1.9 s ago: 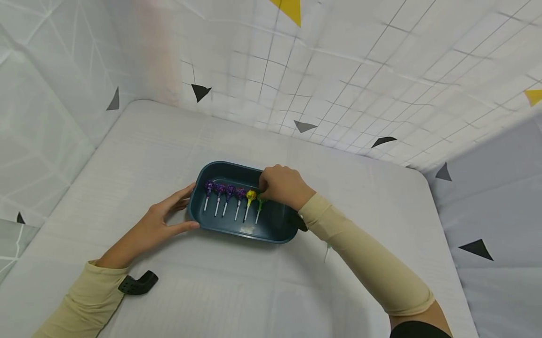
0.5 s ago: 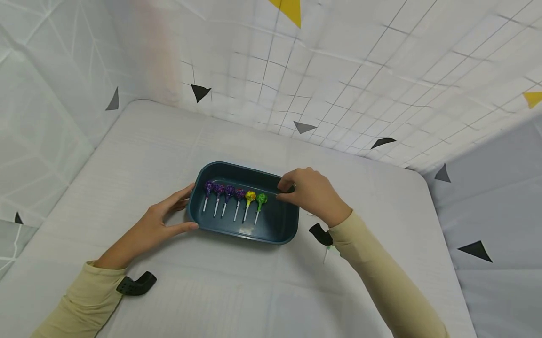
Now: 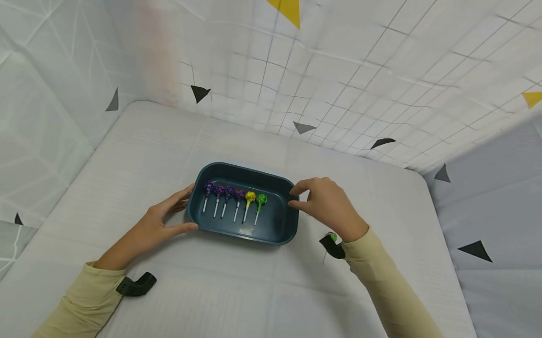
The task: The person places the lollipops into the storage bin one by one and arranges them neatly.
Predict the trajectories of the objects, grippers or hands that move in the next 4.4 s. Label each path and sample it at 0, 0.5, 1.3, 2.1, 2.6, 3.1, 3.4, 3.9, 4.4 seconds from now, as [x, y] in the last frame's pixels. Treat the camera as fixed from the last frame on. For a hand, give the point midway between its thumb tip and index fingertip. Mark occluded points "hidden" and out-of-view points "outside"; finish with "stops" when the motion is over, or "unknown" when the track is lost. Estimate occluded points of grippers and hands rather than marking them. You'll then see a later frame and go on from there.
right hand: [296, 201] [309, 206] [324, 219] [336, 234] [337, 239] stops

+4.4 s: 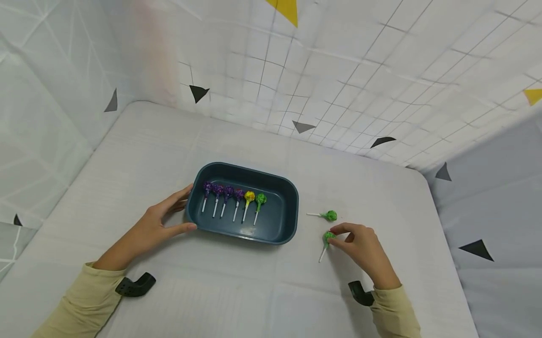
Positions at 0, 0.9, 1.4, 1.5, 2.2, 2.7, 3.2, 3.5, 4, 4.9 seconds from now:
green lollipop with white stick: [327, 240] [325, 226] [321, 219] [320, 218] [313, 209] [304, 204] [293, 203] [287, 202] [279, 202] [271, 204]
right hand: [335, 238] [332, 225] [328, 217] [327, 216] [319, 208] [310, 203] [299, 201] [293, 201] [284, 200] [276, 202]

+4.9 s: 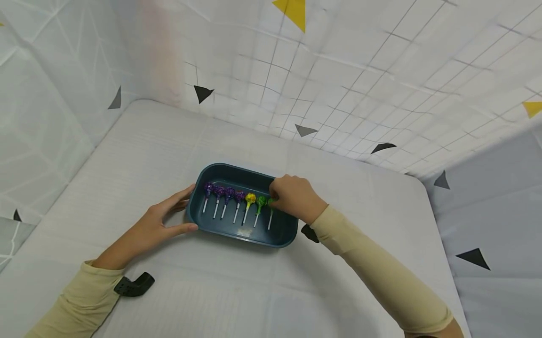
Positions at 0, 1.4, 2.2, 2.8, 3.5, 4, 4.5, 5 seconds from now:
right hand: [277, 204] [277, 205] [276, 206] [278, 205] [290, 200] [300, 201] [310, 204] [317, 209]

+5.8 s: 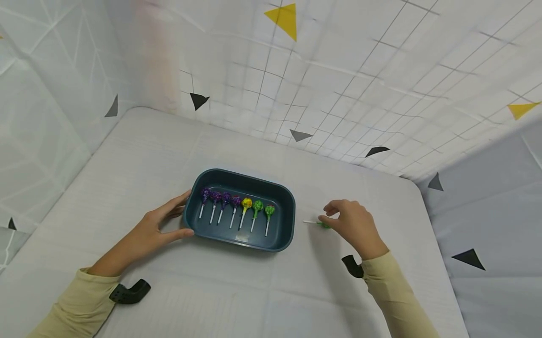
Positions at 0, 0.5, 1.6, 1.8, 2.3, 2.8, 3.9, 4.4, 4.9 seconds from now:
green lollipop with white stick: [322, 223] [323, 224] [325, 225] [326, 225] [326, 226] [327, 225] [321, 214] [316, 210] [308, 208]
right hand: [329, 217] [334, 221] [330, 223] [330, 224] [330, 225] [331, 223] [325, 213] [320, 209] [312, 207]

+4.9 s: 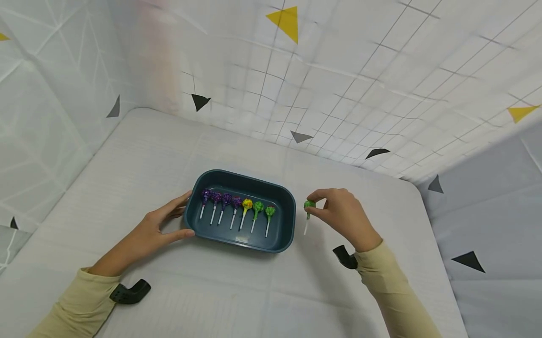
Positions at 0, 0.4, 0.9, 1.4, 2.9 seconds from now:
green lollipop with white stick: [309, 209] [302, 207] [291, 208] [285, 210] [279, 225]
right hand: [313, 208] [305, 205] [293, 206] [287, 209] [285, 209]

